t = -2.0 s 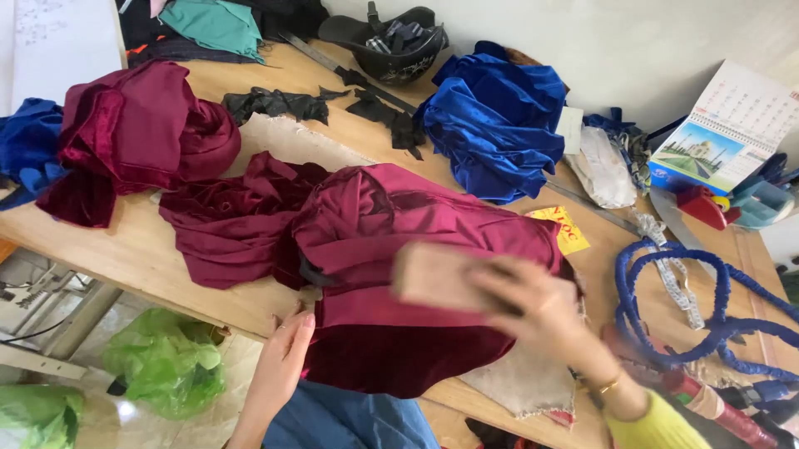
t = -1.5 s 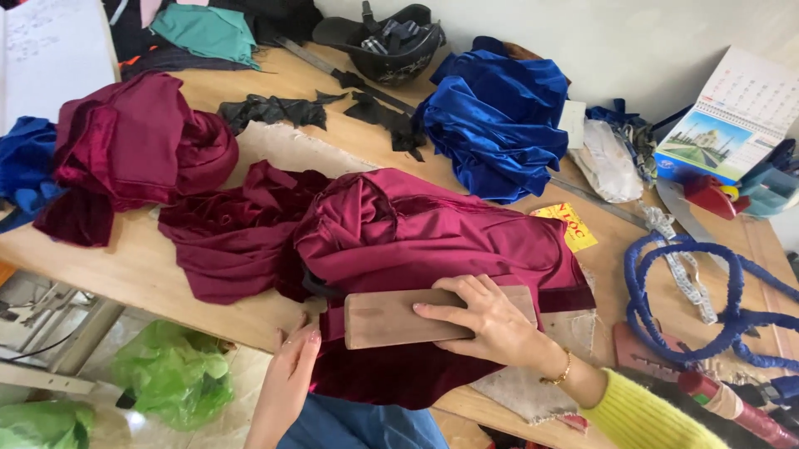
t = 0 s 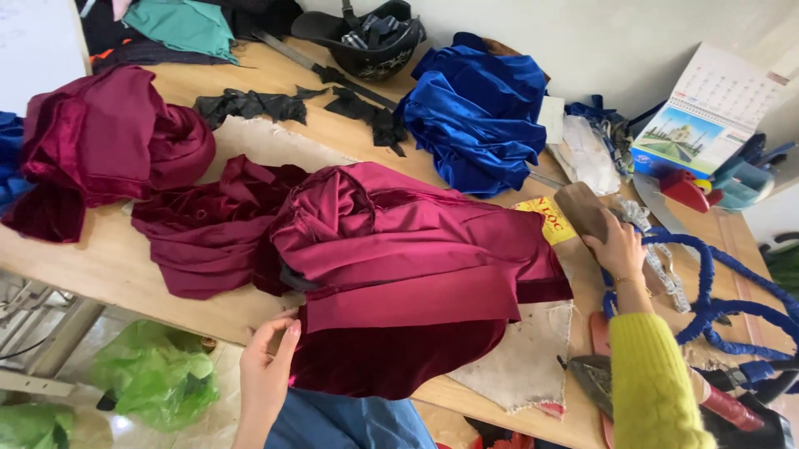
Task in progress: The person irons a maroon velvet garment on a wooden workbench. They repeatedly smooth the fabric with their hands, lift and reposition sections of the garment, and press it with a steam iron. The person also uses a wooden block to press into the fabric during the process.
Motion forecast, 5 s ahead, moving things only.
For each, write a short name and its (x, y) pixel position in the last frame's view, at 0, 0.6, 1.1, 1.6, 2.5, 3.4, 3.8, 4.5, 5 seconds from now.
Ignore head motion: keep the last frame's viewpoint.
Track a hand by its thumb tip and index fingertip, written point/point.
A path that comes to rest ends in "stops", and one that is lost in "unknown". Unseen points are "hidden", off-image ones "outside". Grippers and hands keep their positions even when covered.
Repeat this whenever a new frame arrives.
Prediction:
wooden pressing block: (599, 231) (602, 244) (615, 250) stops
maroon velvet garment: (406, 231) (406, 231) (406, 231) (406, 231) (409, 235) (412, 234) (423, 223) (437, 203) (419, 206)
maroon fabric strip: (409, 303) (486, 335) (525, 348) (571, 332) (581, 334) stops
left hand: (296, 328)/(301, 328) (500, 417)/(494, 416) outside (317, 316)/(308, 302) (333, 269)/(330, 265) (355, 220)/(351, 185) (372, 190)/(380, 168) (403, 130)/(392, 117) (357, 151)/(356, 148)
right hand: (584, 235)/(603, 206) (575, 231)/(601, 211) (526, 367)/(525, 330) (593, 332)/(598, 322) (557, 281)/(551, 252) (447, 318)/(447, 284) (448, 272)/(445, 263) (548, 164)/(536, 168) (509, 185)/(512, 181)

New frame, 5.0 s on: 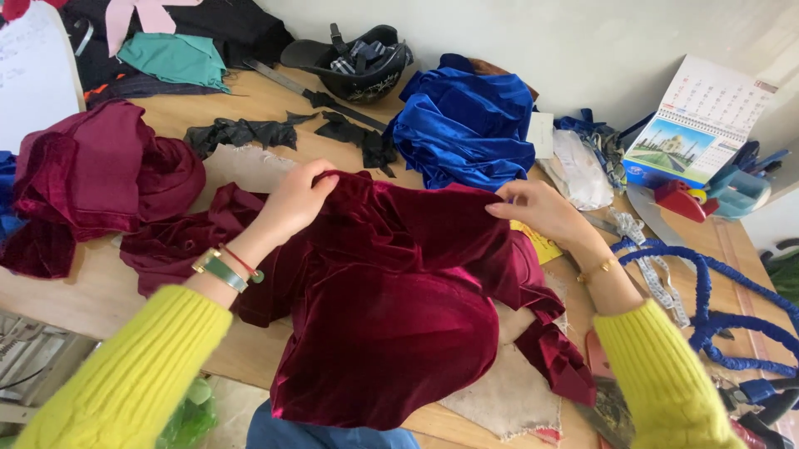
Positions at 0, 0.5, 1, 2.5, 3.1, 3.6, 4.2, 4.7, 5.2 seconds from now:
maroon velvet garment: (406, 227) (364, 89) (331, 228) (347, 249) (346, 243) (334, 254) stops
left hand: (335, 178)/(335, 175) (295, 1)/(294, 38) (325, 329)/(356, 323) (330, 255)/(330, 264) (368, 265)/(352, 264) (360, 362)/(358, 323) (379, 370)/(355, 368) (380, 373)/(374, 331) (392, 371)/(387, 326)

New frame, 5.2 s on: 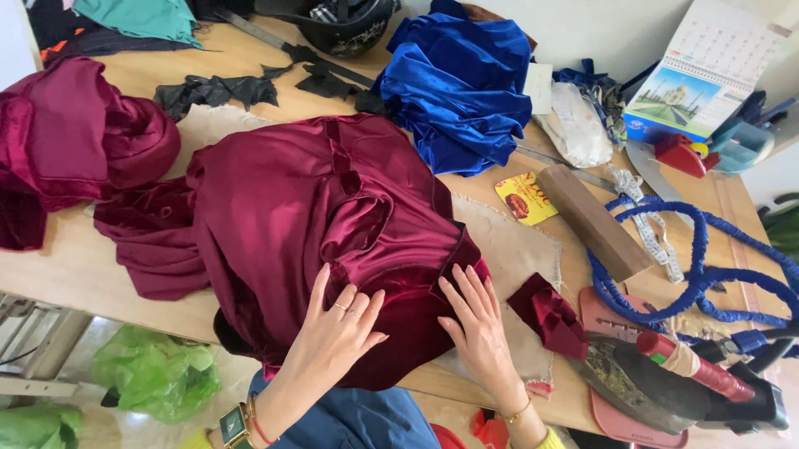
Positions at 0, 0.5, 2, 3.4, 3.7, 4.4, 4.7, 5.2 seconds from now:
left hand: (387, 336)/(380, 291) (395, 344)/(388, 292) (361, 355)/(355, 345) (369, 313)/(346, 311) (323, 291)/(325, 284) (324, 246)/(316, 248) (343, 286)/(337, 274) (373, 325)/(373, 299)
right hand: (439, 316)/(441, 279) (417, 293)/(410, 264) (381, 333)/(369, 308) (369, 306)/(360, 302) (361, 302)/(356, 303) (352, 303)/(356, 290) (356, 299)/(359, 292) (434, 206)/(433, 202)

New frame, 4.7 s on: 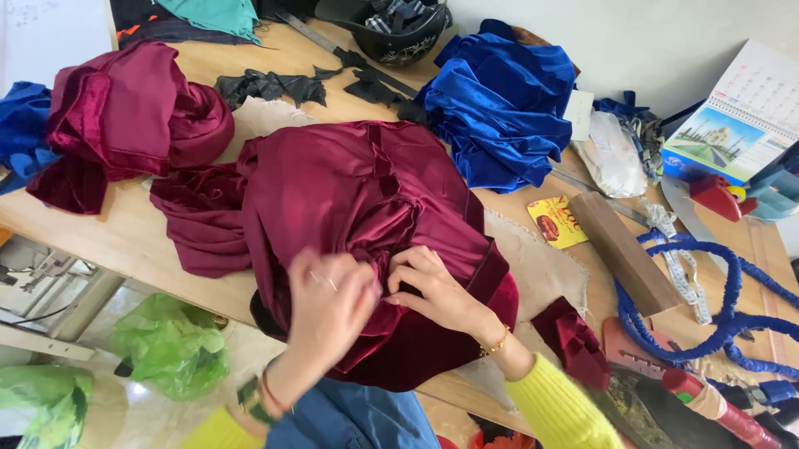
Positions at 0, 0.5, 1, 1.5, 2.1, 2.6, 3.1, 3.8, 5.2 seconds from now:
left hand: (378, 285)/(373, 272) (401, 327)/(404, 301) (421, 330)/(406, 303) (418, 334)/(413, 296) (414, 343)/(411, 294) (426, 342)/(411, 300) (478, 344)/(477, 280) (474, 344)/(476, 278) (472, 342)/(473, 277)
right hand: (388, 299)/(392, 293) (470, 218)/(468, 214) (466, 213)/(475, 222) (461, 273)/(463, 231) (414, 344)/(418, 280) (547, 320)/(558, 298) (505, 236)/(486, 253) (501, 243)/(504, 237) (503, 212)/(514, 213)

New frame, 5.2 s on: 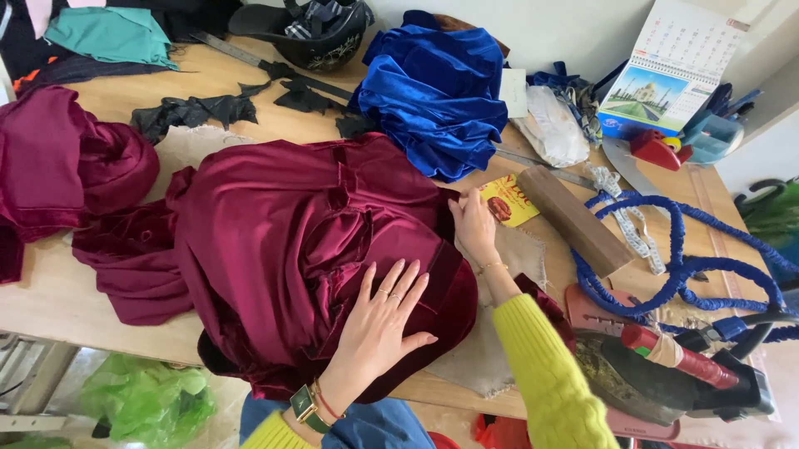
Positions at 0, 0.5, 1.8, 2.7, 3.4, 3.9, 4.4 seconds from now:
maroon fabric strip: (547, 309) (547, 309) (482, 324) (403, 399) (443, 307) (451, 304) (463, 335)
left hand: (437, 337)/(427, 273) (397, 354)/(369, 286) (423, 395)/(402, 330) (365, 365)/(373, 354) (368, 298)/(359, 281) (361, 316)/(369, 314) (374, 357)/(375, 362)
right hand: (454, 200)/(465, 199) (445, 297)/(441, 262) (519, 342)/(512, 343) (431, 447)/(422, 434) (482, 286)/(477, 284) (506, 290)/(498, 283) (539, 301)/(531, 296)

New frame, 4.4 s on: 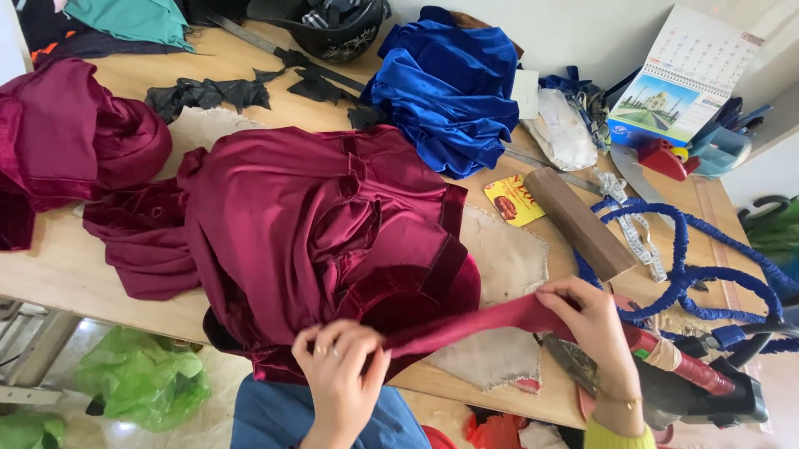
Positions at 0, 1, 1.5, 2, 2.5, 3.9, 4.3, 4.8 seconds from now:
maroon fabric strip: (468, 324) (416, 284) (369, 313) stops
steam iron with red handle: (672, 377) (672, 377) (672, 377) (640, 381) (470, 313) (433, 296) stops
left hand: (379, 340)/(381, 346) (416, 332)/(387, 279) (407, 348)/(394, 291) (397, 354)/(378, 301) (359, 371)/(342, 332) (242, 381)/(229, 368) (244, 379)/(235, 365) (298, 384)/(289, 365)
right hand: (542, 297)/(535, 292) (418, 324)/(410, 273) (563, 340)/(587, 294) (615, 365)/(643, 349) (442, 295)/(478, 270) (422, 289)/(464, 266) (427, 296)/(463, 262) (428, 297)/(464, 263)

